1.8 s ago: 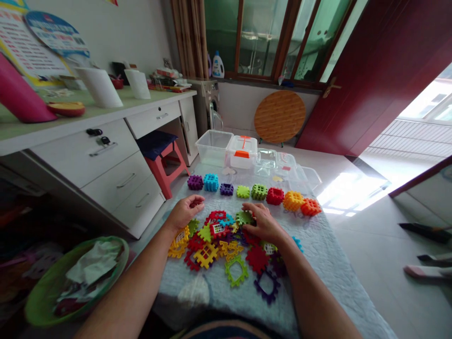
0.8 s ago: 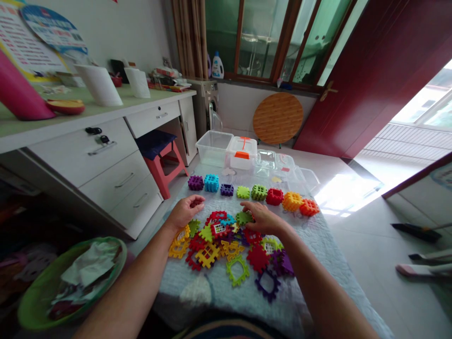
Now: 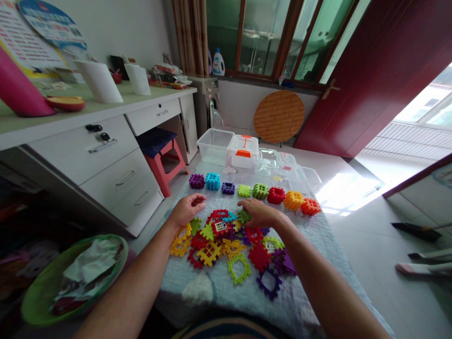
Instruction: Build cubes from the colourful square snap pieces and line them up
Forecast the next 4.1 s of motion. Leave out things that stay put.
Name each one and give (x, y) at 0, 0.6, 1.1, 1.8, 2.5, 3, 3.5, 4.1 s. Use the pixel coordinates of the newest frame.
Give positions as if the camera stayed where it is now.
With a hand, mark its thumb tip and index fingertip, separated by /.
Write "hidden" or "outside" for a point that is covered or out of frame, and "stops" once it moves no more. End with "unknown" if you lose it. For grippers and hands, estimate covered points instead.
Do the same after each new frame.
olive green snap piece: (244, 217) (263, 185) stops
left hand: (207, 205)/(206, 201) (208, 204)/(206, 201) (208, 205)/(206, 201) (208, 206)/(207, 202) (224, 220)/(223, 210) (231, 221)/(233, 220) (239, 217)/(242, 213) (224, 216)/(222, 209)
right hand: (247, 227)/(235, 208) (264, 191)/(259, 174) (263, 196)/(258, 177) (266, 209)/(261, 191) (269, 220)/(264, 213) stops

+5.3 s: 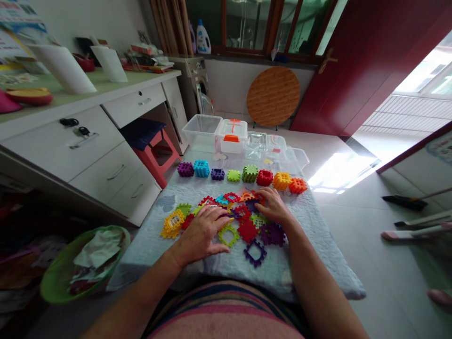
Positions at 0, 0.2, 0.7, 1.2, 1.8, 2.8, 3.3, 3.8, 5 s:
bunch of yellow snap pieces: (173, 222) (173, 222) (173, 222) (173, 222) (172, 224) (173, 219) (166, 217) (220, 213) (235, 207)
left hand: (229, 251)/(233, 220) (218, 230)/(221, 208) (212, 212)/(216, 207) (198, 198)/(206, 194) (179, 230)/(178, 206) (179, 225)/(184, 206) (173, 223)/(178, 205) (224, 220)/(228, 200) (228, 213)/(240, 199)

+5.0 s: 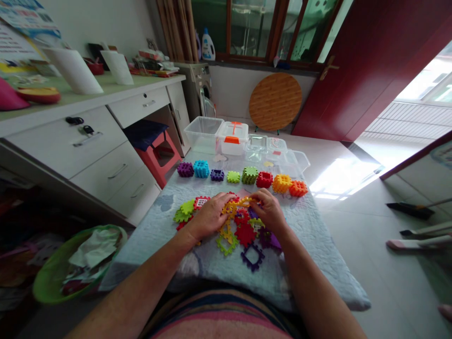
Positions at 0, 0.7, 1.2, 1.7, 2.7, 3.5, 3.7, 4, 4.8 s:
bunch of yellow snap pieces: (232, 206) (247, 204) (234, 204) (231, 204) (284, 180) stops
left hand: (226, 214)/(239, 200) (228, 209)/(235, 207) (199, 199)/(197, 194) (192, 195)/(191, 194) stops
right hand: (251, 201)/(249, 202) (249, 213)/(248, 198) (233, 212)/(234, 197) (231, 216)/(231, 196) (290, 184)/(285, 164) (285, 186)/(280, 167) (285, 185)/(279, 166) (283, 185)/(282, 163) (261, 212)/(258, 210)

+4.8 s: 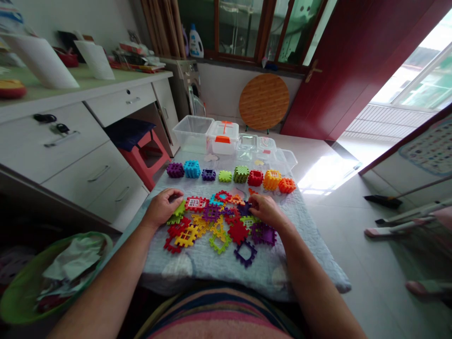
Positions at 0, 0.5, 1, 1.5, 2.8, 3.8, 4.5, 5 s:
dark indigo solid snap piece: (245, 208) (251, 199) (252, 202) (252, 199) (252, 200) (253, 192) (209, 172) (207, 173)
right hand: (253, 210)/(250, 208) (258, 197)/(255, 192) (258, 199)/(256, 189) (254, 207)/(252, 192) (262, 198)/(261, 199) (253, 200)/(253, 184) (211, 176)/(208, 164) (210, 180)/(205, 163)

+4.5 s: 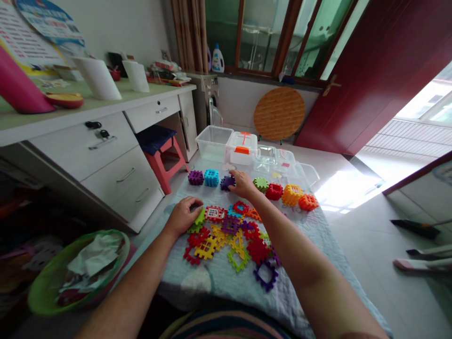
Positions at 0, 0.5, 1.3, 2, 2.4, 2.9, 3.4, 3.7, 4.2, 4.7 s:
purple solid snap piece: (290, 256) (290, 256) (290, 256) (274, 217) (272, 219) (272, 220) (271, 220) (271, 220) (268, 217) (248, 221)
purple snap piece with round hole: (279, 252) (279, 252) (279, 252) (279, 252) (279, 252) (280, 247) (271, 218) (271, 217) (268, 214) (248, 219)
right hand: (230, 186)/(227, 174) (228, 189)/(225, 173) (285, 213)/(281, 209) (274, 219)/(273, 209) (281, 217)/(276, 208) (284, 260)/(278, 243) (272, 228)/(268, 213) (274, 228)/(268, 214) (269, 225)/(267, 216) (248, 231)/(242, 215)

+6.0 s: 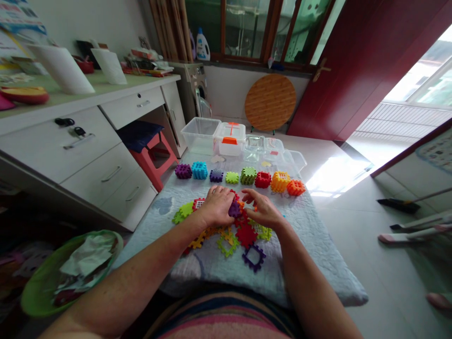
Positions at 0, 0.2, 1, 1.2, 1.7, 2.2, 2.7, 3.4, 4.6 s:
purple solid snap piece: (234, 208) (232, 205) (181, 164) stops
purple snap piece with round hole: (234, 207) (232, 204) (181, 164) stops
purple window snap piece: (219, 215) (219, 215) (219, 215) (219, 215) (219, 215) (219, 215) (221, 214) (221, 205) (181, 164)
left hand: (234, 218)/(234, 203) (232, 216)/(232, 200) (179, 173)/(185, 161) (180, 174)/(187, 163) (181, 176)/(188, 167) (194, 175)/(196, 163) (218, 220)/(224, 217) (225, 214)/(228, 200) (179, 170)/(184, 162)
right hand: (247, 210)/(241, 194) (252, 204)/(246, 191) (254, 200)/(249, 191) (253, 201)/(249, 192) (254, 201)/(249, 193) (253, 202)/(248, 193) (242, 214)/(238, 202) (244, 210)/(242, 205) (247, 206)/(244, 202)

